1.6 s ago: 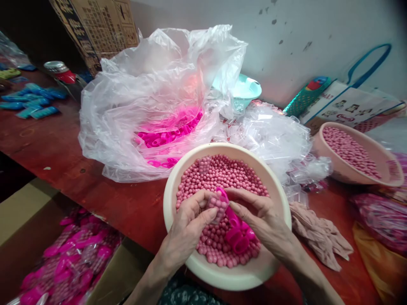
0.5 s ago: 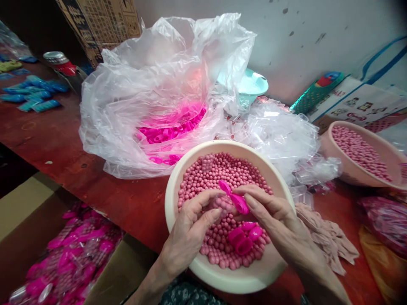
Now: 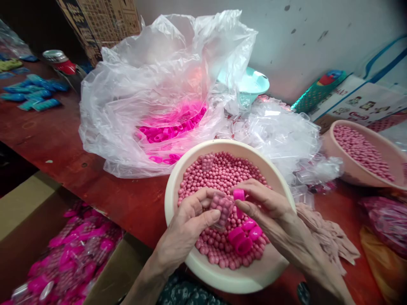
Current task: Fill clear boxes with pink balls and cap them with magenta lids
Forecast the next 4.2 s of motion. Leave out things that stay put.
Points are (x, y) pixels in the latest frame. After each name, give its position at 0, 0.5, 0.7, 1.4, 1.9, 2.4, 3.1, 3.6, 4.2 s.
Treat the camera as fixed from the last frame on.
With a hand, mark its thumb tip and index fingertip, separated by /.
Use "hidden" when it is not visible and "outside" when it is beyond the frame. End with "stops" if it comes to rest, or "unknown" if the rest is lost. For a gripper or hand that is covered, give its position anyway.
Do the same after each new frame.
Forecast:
clear plastic box: (220, 209) (219, 209) (223, 215) (225, 216) (225, 217) (225, 219) (223, 219) (223, 227) (223, 220)
magenta lid: (239, 195) (229, 199) (231, 200) (236, 206) (234, 205) (233, 208) (229, 206) (225, 211) (230, 208)
left hand: (222, 210)/(226, 194) (221, 211)/(226, 198) (227, 213)/(231, 200) (223, 214)/(225, 199) (226, 216)/(228, 202) (230, 220)/(233, 206) (224, 216)/(226, 196) (225, 218)/(230, 199) (225, 213)/(224, 192)
right hand: (238, 204)/(234, 204) (238, 209)/(221, 199) (239, 207)/(222, 201) (245, 218)/(236, 196) (251, 217)/(240, 206) (249, 218)/(240, 210) (218, 231)/(233, 201) (228, 229)/(222, 217) (229, 218)/(226, 196)

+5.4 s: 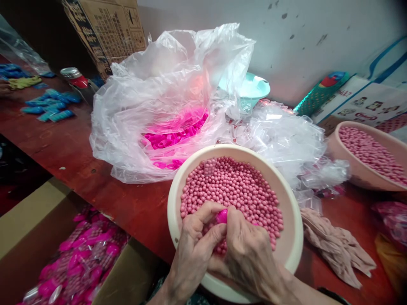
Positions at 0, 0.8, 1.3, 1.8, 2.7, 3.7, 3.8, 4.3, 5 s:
magenta lid: (222, 217) (224, 205) hidden hidden hidden hidden hidden hidden hidden
clear plastic box: (210, 167) (210, 167) (210, 167) (210, 167) (217, 163) (224, 217) (223, 219) (220, 222) (216, 223)
magenta lid: hidden hidden (246, 238) (238, 243) (240, 244) (235, 207) (230, 210) (228, 212) (221, 207)
left hand: (229, 223)/(233, 212) (222, 214)/(221, 196) unknown
right hand: (213, 234)/(223, 231) (218, 250)/(221, 202) (267, 208)/(260, 192) (255, 245)/(237, 238) (252, 244)/(238, 237) (240, 214)/(230, 210) (239, 217)/(224, 208) (241, 226)/(229, 205) (213, 233)/(223, 207)

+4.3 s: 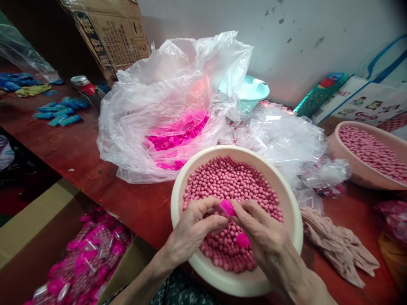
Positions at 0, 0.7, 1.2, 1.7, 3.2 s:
clear plastic box: (221, 219) (217, 219) (214, 213) (215, 216) (209, 211)
magenta lid: (227, 208) (220, 204) (228, 203) (221, 202) (211, 196)
left hand: (228, 219)/(230, 219) (223, 210)/(228, 196) (221, 202)/(220, 190) stops
right hand: (241, 222)/(228, 201) (214, 228)/(223, 204) (225, 221)/(230, 189) (205, 242)/(217, 191) (202, 220)/(215, 208)

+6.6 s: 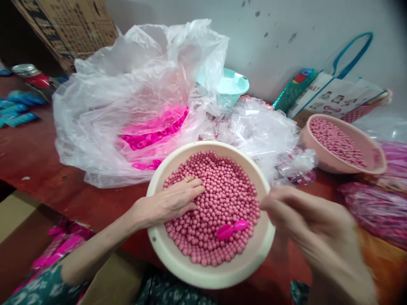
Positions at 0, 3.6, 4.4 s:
cream basin of pink balls: (211, 213) (204, 205) (209, 198)
left hand: (194, 208)/(207, 191) (169, 163)/(162, 166) (242, 147)/(247, 140)
right hand: (265, 217)/(260, 213) (363, 147)/(341, 158) (335, 156)/(333, 157)

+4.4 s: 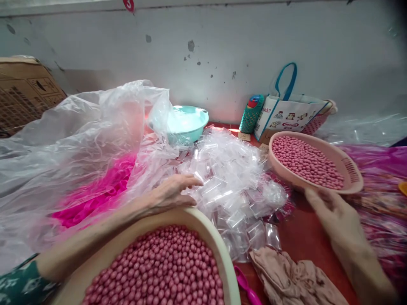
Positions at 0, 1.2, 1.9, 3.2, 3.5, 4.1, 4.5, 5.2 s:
clear plastic box: hidden hidden hidden (185, 249) (172, 249) (179, 257) (173, 248) (166, 247)
left hand: (195, 200)/(203, 188) (150, 260)/(164, 239) outside (133, 265)/(142, 260) (151, 251)/(144, 262) (149, 253)/(141, 262) (161, 253)/(150, 255) (152, 255)/(141, 259)
right hand: (301, 188)/(303, 185) (162, 257)/(158, 246) outside (210, 276)/(191, 252) (186, 261)/(178, 252) (194, 258)/(192, 259) (188, 252)/(191, 253) (178, 252)/(183, 253)

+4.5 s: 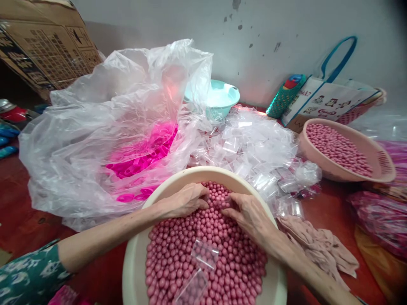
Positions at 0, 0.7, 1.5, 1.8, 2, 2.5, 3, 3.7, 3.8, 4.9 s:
clear plastic box: (221, 202) (217, 199) (207, 187) (200, 189) (200, 189) (200, 189) (200, 189) (200, 189) (200, 189) hidden
clear plastic box: hidden (199, 199) (192, 202) (191, 200) (200, 200) (204, 207) (208, 214) (199, 220) (200, 221) (207, 186)
left hand: (207, 205)/(200, 205) (201, 205)/(193, 206) (196, 211)/(188, 211) (195, 207)/(191, 208) (203, 207)/(206, 207) (187, 219)/(190, 224) (192, 223)/(198, 212) (197, 233)/(200, 233) (197, 233)/(198, 231) (185, 204)/(186, 198)
right hand: (229, 208)/(229, 209) (222, 206)/(224, 208) (209, 192)/(210, 192) (212, 193)/(211, 195) (201, 206)/(200, 207) (237, 232)/(217, 220) (211, 219)/(215, 225) (202, 225)/(203, 226) (203, 228)/(204, 229) (211, 196)/(206, 182)

